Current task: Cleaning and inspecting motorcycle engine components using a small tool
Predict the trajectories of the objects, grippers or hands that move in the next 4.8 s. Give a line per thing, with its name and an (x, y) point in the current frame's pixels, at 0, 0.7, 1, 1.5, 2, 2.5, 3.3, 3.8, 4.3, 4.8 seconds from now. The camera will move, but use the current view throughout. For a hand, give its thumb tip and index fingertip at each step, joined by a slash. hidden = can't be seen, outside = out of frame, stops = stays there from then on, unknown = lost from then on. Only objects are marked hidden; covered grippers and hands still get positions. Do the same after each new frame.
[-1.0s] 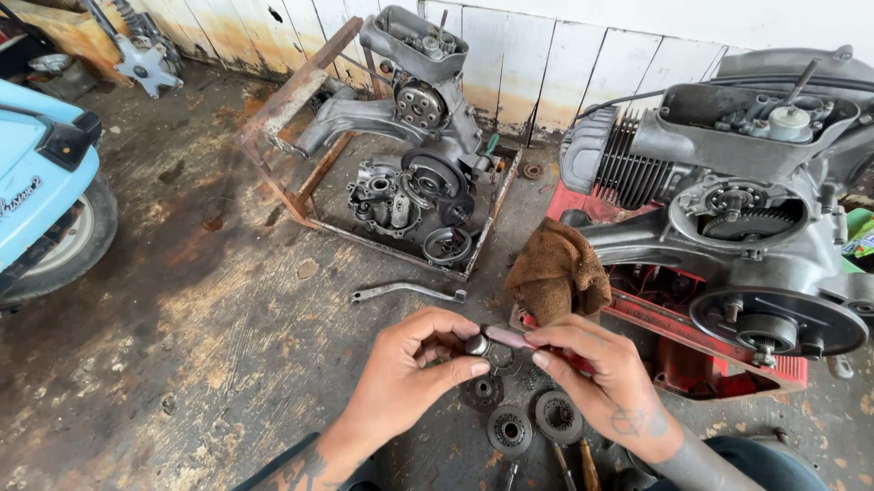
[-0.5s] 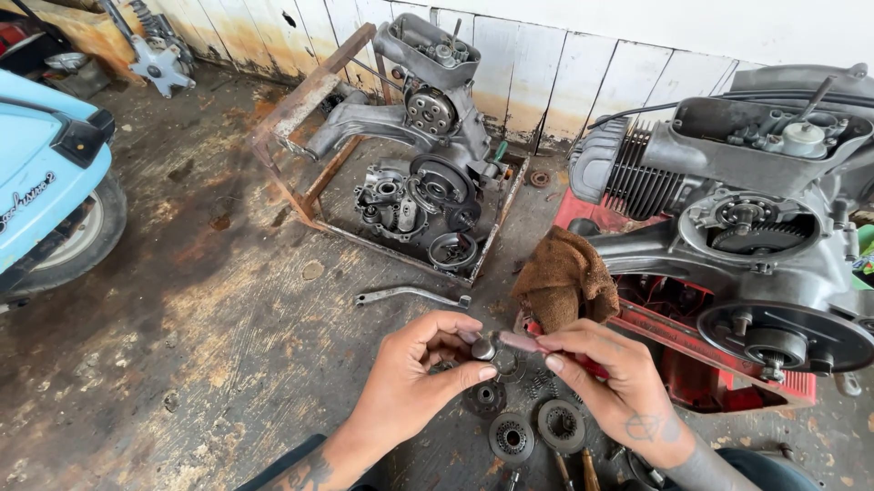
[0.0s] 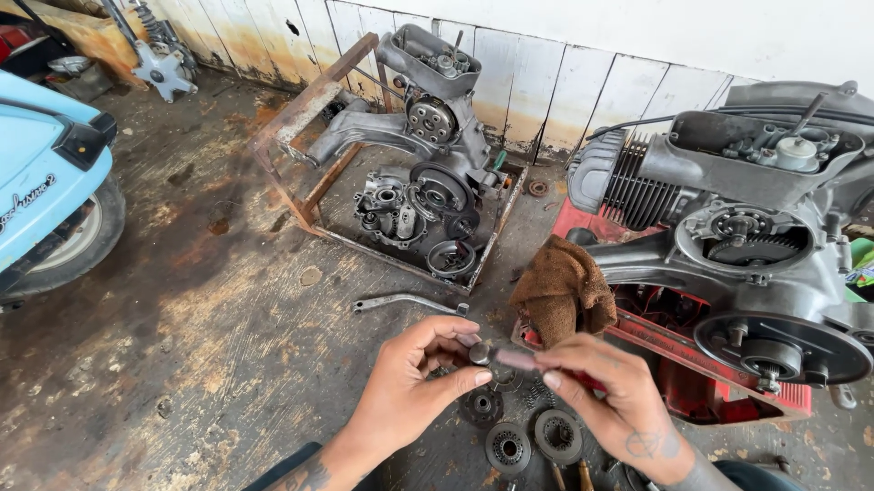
small round metal part: (479, 353) (482, 357) (483, 360) (492, 368) (493, 368) (492, 375) (492, 374) stops
right hand: (547, 381)/(534, 360) (551, 381)/(540, 361) (551, 378)/(540, 359) (553, 384)/(540, 362) (551, 381)/(540, 360) (549, 387)/(535, 368) (550, 374)/(534, 356) (551, 362)/(537, 346) (549, 371)/(546, 352) (528, 388)/(526, 369)

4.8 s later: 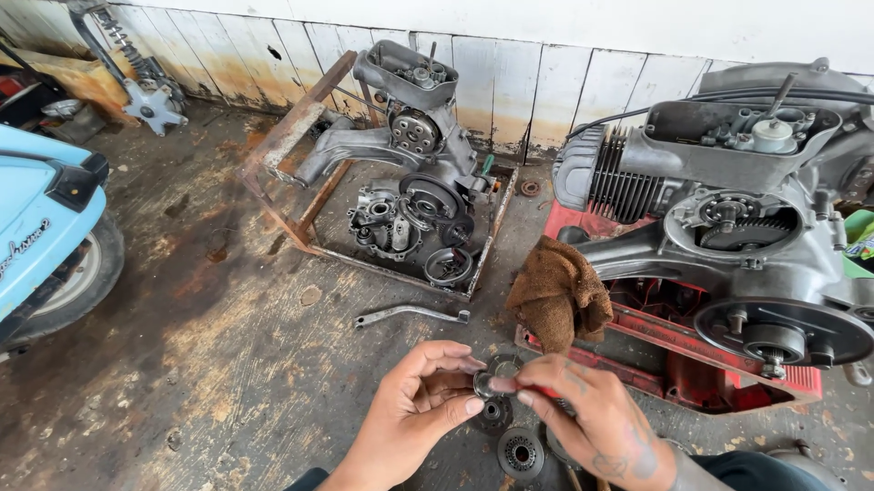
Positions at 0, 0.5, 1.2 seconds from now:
small red-handled tool with pink abrasive tip: (522, 387) (516, 384) (520, 367)
right hand: (525, 401)/(521, 382) (522, 398)/(515, 382) (531, 384)/(523, 364)

